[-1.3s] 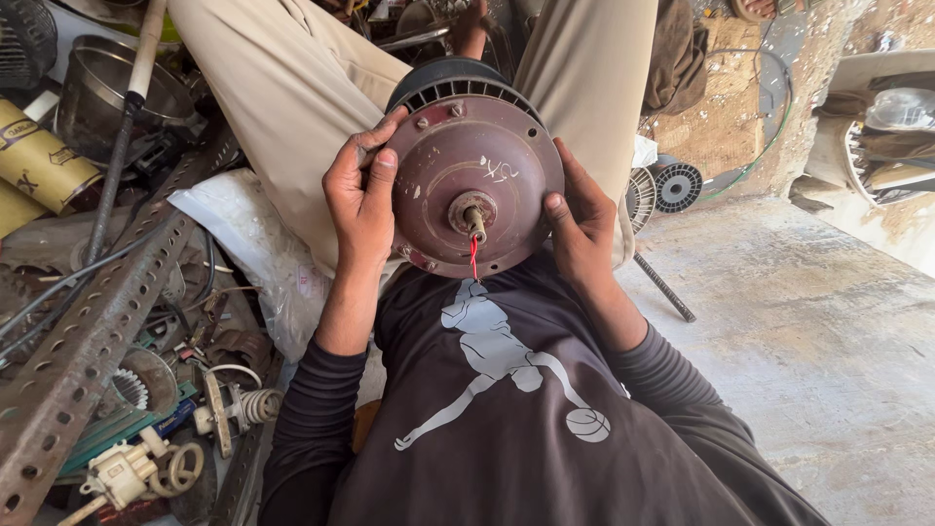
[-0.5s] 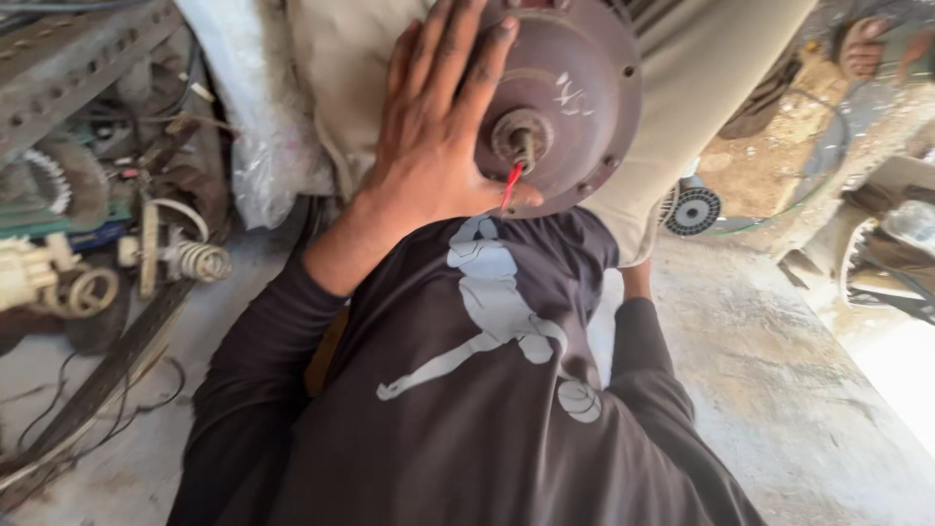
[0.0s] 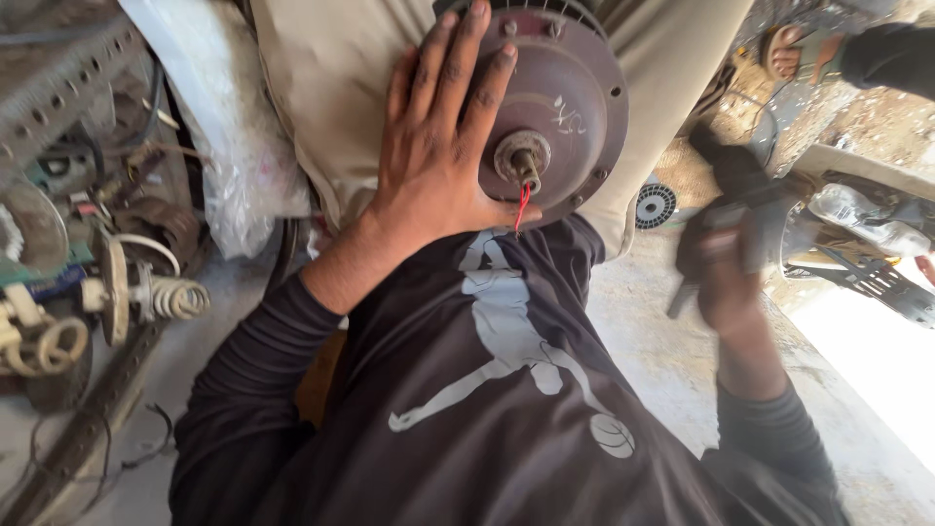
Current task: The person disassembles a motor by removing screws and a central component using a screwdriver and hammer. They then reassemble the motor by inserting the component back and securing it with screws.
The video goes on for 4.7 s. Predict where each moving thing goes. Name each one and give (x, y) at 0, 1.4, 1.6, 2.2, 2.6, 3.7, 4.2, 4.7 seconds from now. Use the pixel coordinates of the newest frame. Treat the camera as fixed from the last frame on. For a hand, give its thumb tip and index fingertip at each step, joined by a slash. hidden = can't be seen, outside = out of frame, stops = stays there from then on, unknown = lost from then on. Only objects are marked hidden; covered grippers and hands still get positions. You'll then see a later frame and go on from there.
round maroon fan motor with red wires: (526, 105) (515, 106) (520, 105) (518, 101) (522, 105) (530, 94) (529, 109) (550, 107)
claw hammer with metal rod handle: (723, 212) (609, 228) (594, 242) (623, 148) (781, 179) (633, 210) (591, 201) (677, 203)
left hand: (536, 215)/(508, 46) (507, 199)/(495, 29) (508, 200)/(494, 27) (511, 200)/(502, 29) (515, 205)/(507, 36) (547, 207)/(527, 131) (548, 211)/(516, 67) (531, 175)/(544, 132)
right hand: (724, 244)/(701, 211) (615, 251)/(606, 244) (602, 252)/(578, 228) (646, 187)/(632, 170) (689, 208)/(662, 204) (621, 236)/(610, 226) (600, 246)/(603, 229) (655, 216)/(653, 221)

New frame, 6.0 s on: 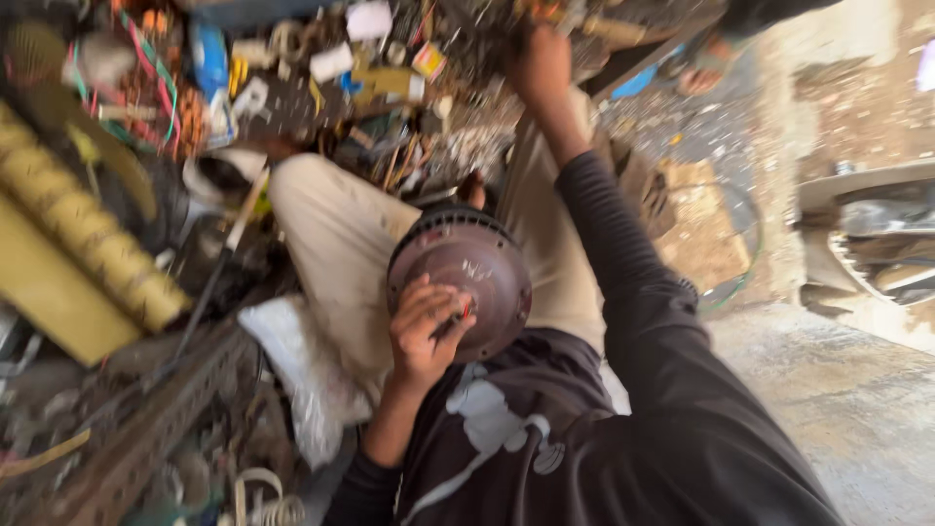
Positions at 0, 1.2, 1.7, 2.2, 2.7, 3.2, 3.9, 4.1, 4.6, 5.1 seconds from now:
round maroon fan motor with red wires: (460, 285) (445, 278) (439, 284) (440, 282) (439, 283) (437, 284) (438, 294) (443, 292) (445, 343) (458, 320)
small dark screw: hidden (525, 244) (492, 253) (492, 252) (487, 251) (492, 257) hidden hidden hidden hidden
left hand: (472, 316)/(462, 301) (475, 321)/(442, 300) (469, 327)/(447, 305) (467, 322)/(452, 302) (465, 319)/(454, 301) (465, 320)/(452, 303) (462, 321)/(450, 306) (464, 318)/(450, 303) (441, 362)/(435, 317) (511, 284)/(501, 274)
right hand: (501, 43)/(512, 42) (537, 256)/(537, 248) (501, 259)/(501, 255) (504, 258)/(492, 253) (505, 258)/(487, 252) (496, 263)/(510, 253) (485, 263)/(506, 251) (494, 264)/(502, 250) (554, 139)/(566, 101) outside

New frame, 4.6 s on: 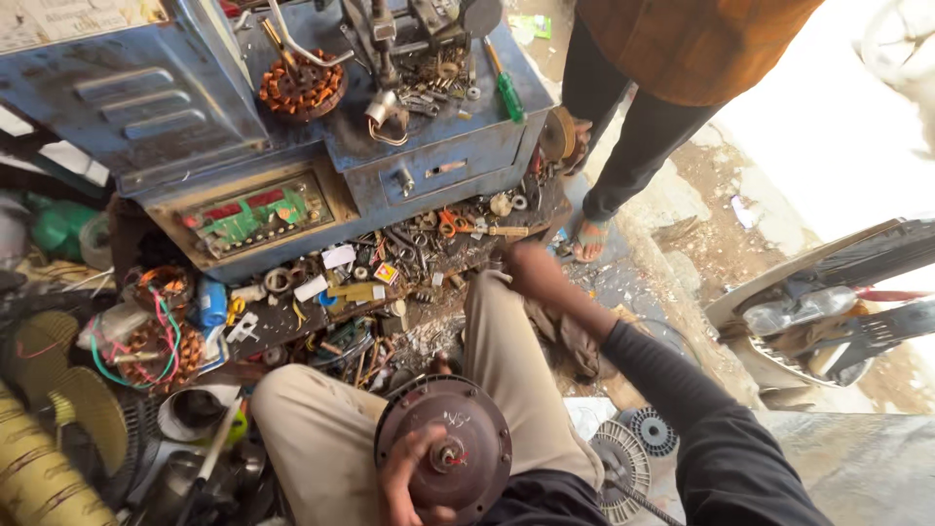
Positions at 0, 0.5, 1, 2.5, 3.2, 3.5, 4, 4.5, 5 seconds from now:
round maroon fan motor with red wires: (444, 446) (450, 434) (453, 442) (439, 408) (434, 404) (430, 400) (427, 400) (432, 398) (437, 392)
green-handled screwdriver: (504, 85) (518, 67) (613, 265) (462, 354) (467, 345) (464, 340) (459, 332) (492, 276) (522, 218)
left hand: (445, 466)/(431, 423) (490, 390)/(479, 385) (474, 380)/(491, 370) (483, 354)/(473, 341) (499, 353)/(482, 315) (490, 353)/(467, 295) (488, 341)/(458, 286) (407, 371)/(384, 329) (433, 273)/(428, 255)
right hand: (491, 278)/(492, 251) (527, 85)/(538, 52) (630, 265)/(654, 240) (478, 374)/(468, 330) (483, 374)/(458, 315) (490, 347)/(487, 315) (489, 341)/(469, 312) (543, 260)/(539, 242) (542, 235)/(551, 228)

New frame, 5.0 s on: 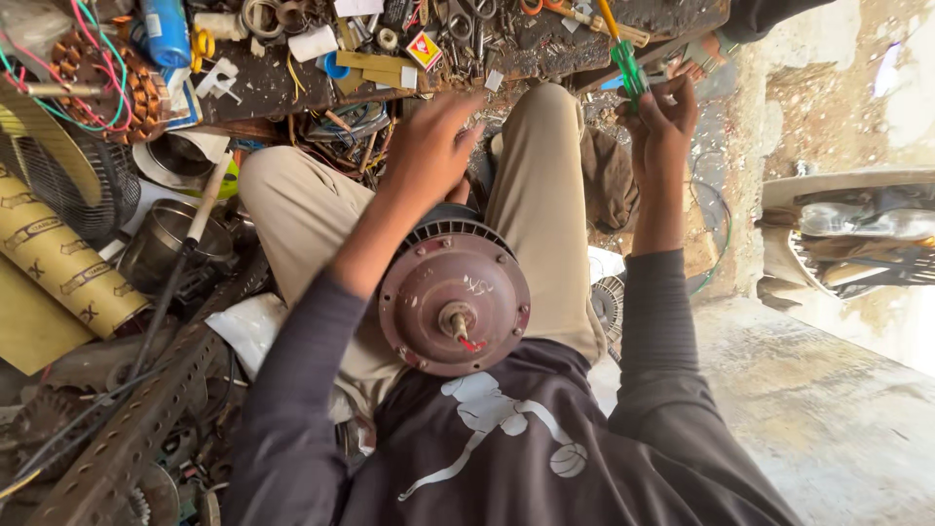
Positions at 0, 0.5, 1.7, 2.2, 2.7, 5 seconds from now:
round maroon fan motor with red wires: (454, 300) (454, 300) (454, 300) (454, 300) (432, 279) (423, 305)
left hand: (479, 129)/(478, 99) (525, 8)/(536, 1) (355, 287)/(348, 289) (365, 288)/(359, 285) (359, 299)/(355, 288) (377, 292)/(364, 279)

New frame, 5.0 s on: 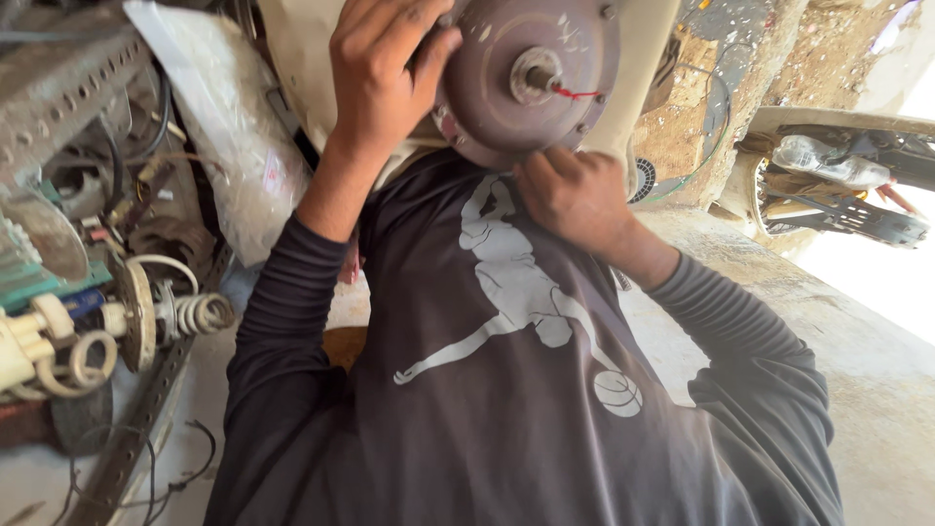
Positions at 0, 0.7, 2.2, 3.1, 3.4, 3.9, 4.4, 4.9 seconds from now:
round maroon fan motor with red wires: (526, 73) (521, 63) (600, 1) (566, 78) (569, 75) (565, 73) (572, 76) (555, 67)
left hand: (461, 36)/outside (427, 61)/outside outside outside (669, 4)/outside (644, 32)/outside outside outside
right hand: (513, 171)/(540, 179) outside outside outside (796, 26)/outside outside outside (853, 6)/outside

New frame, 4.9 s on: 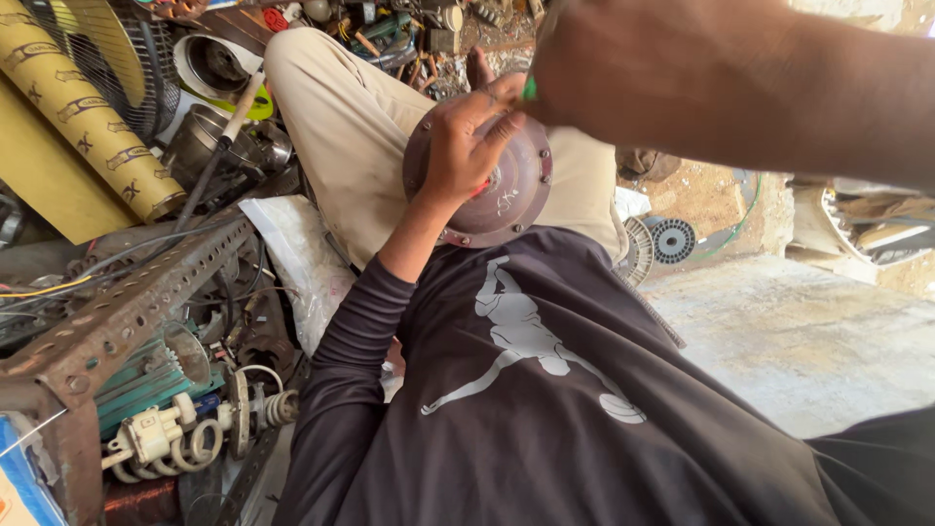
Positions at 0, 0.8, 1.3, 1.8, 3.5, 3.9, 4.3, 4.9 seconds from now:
round maroon fan motor with red wires: (478, 172) (480, 170) (485, 171) (490, 174) (464, 149) (476, 165) stops
green-handled screwdriver: (529, 89) (528, 74) (537, 77) (546, 80) hidden (625, 53) (610, 57) (603, 76)
left hand: (526, 115)/(516, 73) (540, 90)/(535, 90) (545, 89)/(548, 75) (549, 100)/(549, 93) (492, 193)/(499, 161) (511, 191)/(506, 169) stops
right hand: (592, 95)/(615, 82) (635, 67)/(599, 41) (635, 71)/(590, 42) (640, 56)/(589, 22) outside (731, 18)/(644, 28) (722, 30)/(639, 41) (694, 68)/(621, 68)

